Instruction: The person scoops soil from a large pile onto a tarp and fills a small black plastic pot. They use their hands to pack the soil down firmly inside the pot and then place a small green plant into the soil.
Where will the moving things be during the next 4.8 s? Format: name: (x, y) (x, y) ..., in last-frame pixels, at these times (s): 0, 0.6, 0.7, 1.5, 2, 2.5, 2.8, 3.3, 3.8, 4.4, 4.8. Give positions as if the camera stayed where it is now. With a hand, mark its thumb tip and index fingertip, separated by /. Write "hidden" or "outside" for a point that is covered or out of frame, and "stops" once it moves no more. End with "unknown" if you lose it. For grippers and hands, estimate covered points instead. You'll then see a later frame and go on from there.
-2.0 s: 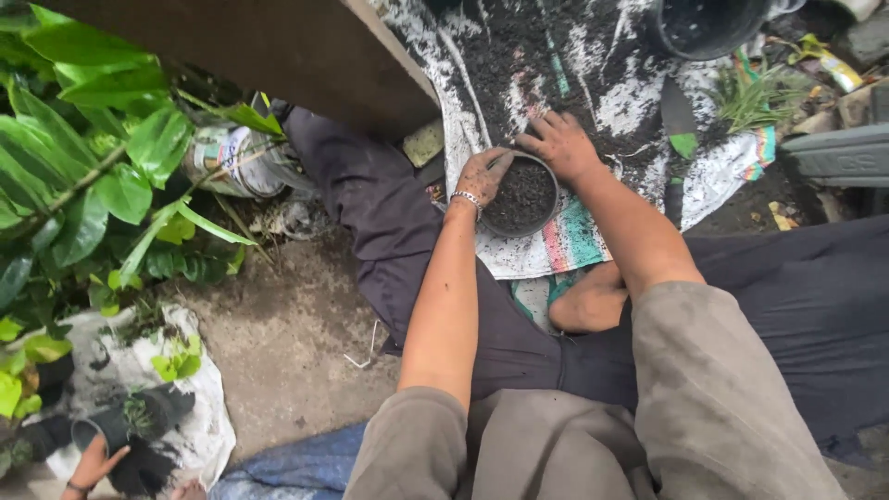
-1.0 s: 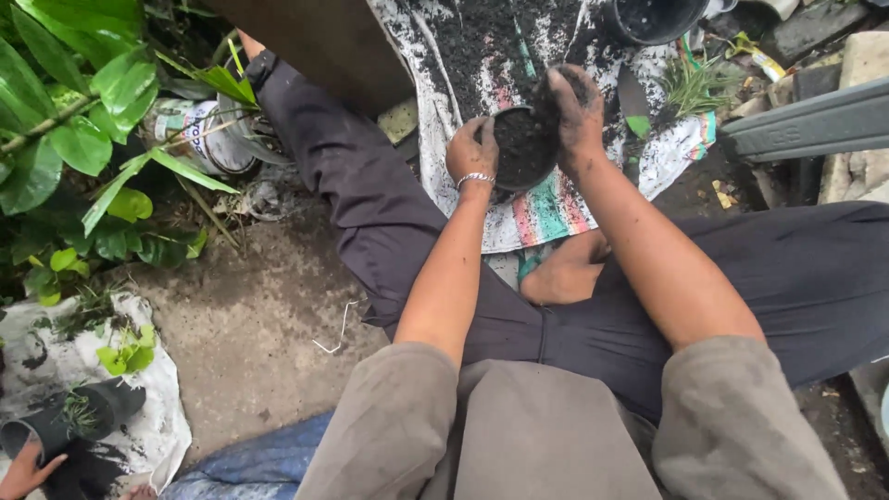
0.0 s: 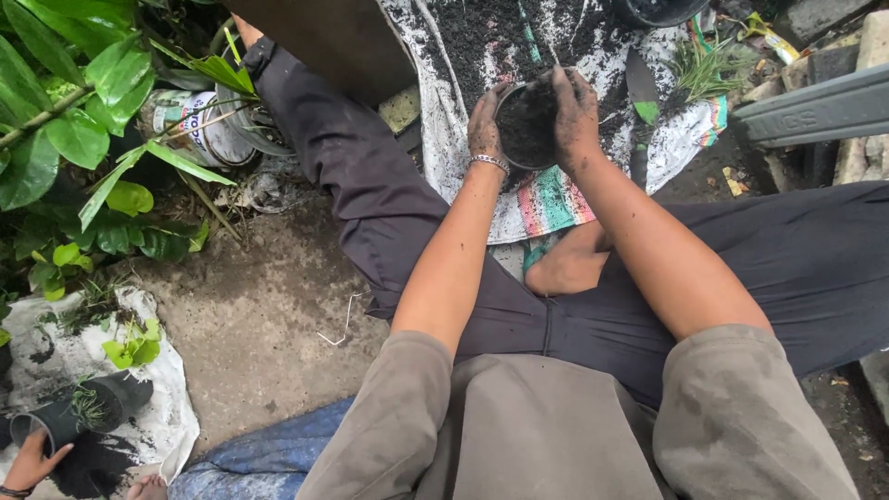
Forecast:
small black plastic pot with soil: (529, 125) (533, 127) (533, 128) (526, 131) (533, 137) (503, 110) (506, 111) stops
garden trowel with dark and green blade: (645, 104) (645, 104) (645, 104) (645, 104) (640, 106) (619, 46) (590, 14) (543, 66) (565, 70) (562, 53) (562, 43)
left hand: (490, 91)/(502, 83) (474, 95)/(498, 84) (471, 98)/(497, 86) (502, 101)/(507, 94) (508, 107)/(504, 105) (468, 103)/(464, 92) (477, 98)/(470, 93) (511, 111)/(487, 72) (537, 158)/(512, 85) (528, 158)/(512, 82) (525, 157)/(511, 85)
right hand: (556, 71)/(542, 83) (507, 183)/(504, 128) (504, 192)/(502, 140) (519, 161)/(514, 110) (614, 123)/(656, 126) (612, 76)/(630, 64) (566, 48)/(610, 14) (531, 109)/(532, 82) (537, 89)/(542, 80) (538, 78)/(540, 73) (537, 74)/(556, 78)

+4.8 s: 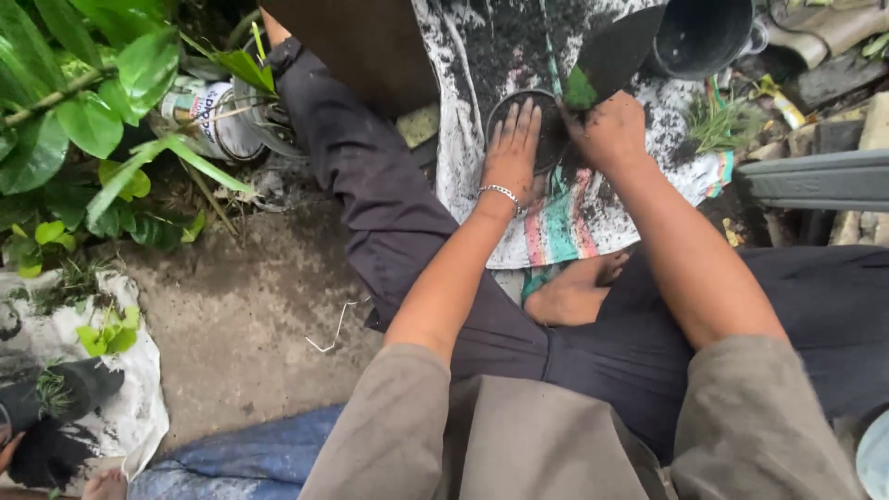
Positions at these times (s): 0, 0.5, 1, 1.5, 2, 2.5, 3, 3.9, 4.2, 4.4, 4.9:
garden trowel with dark and green blade: (594, 75) (581, 67) (571, 67) (591, 76) (590, 96) (572, 119) (604, 106) (551, 140) (554, 134) (595, 114) (587, 99)
left hand: (539, 179)/(534, 107) (539, 177)/(532, 104) (537, 174)/(531, 103) (527, 164)/(535, 104) (538, 169)/(530, 98) (540, 164)/(532, 101) (533, 174)/(537, 101) (530, 156)/(541, 102) (530, 154)/(532, 94) (534, 153)/(497, 69) (532, 151)/(484, 96)
right hand: (565, 101)/(582, 107) (558, 97)/(568, 90) (548, 97)/(564, 112) (565, 110)/(582, 117) (564, 119)/(575, 120) (556, 146)/(560, 130) (568, 134)/(579, 136) (544, 170)/(554, 172) (561, 153)/(568, 162) (561, 134)/(575, 133) (553, 124)/(569, 124)

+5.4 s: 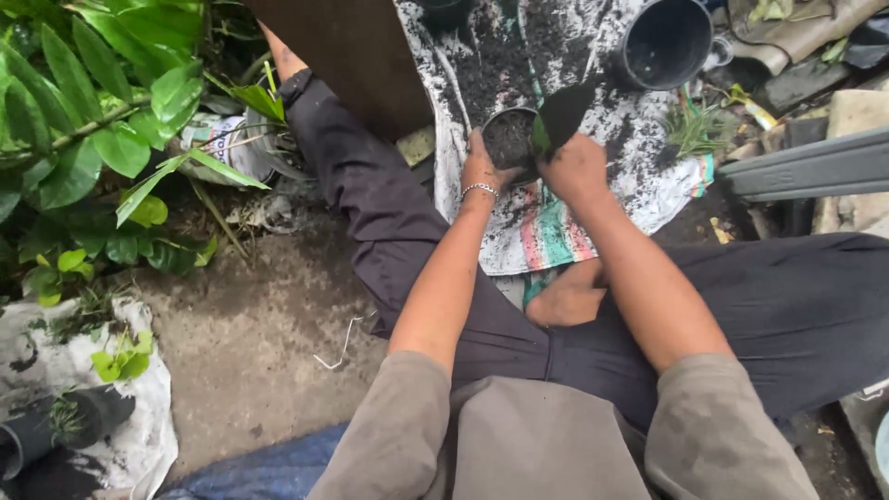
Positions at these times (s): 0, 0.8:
garden trowel with dark and green blade: (553, 124) (575, 83)
right hand: (542, 157)/(557, 152) (547, 99)/(556, 111)

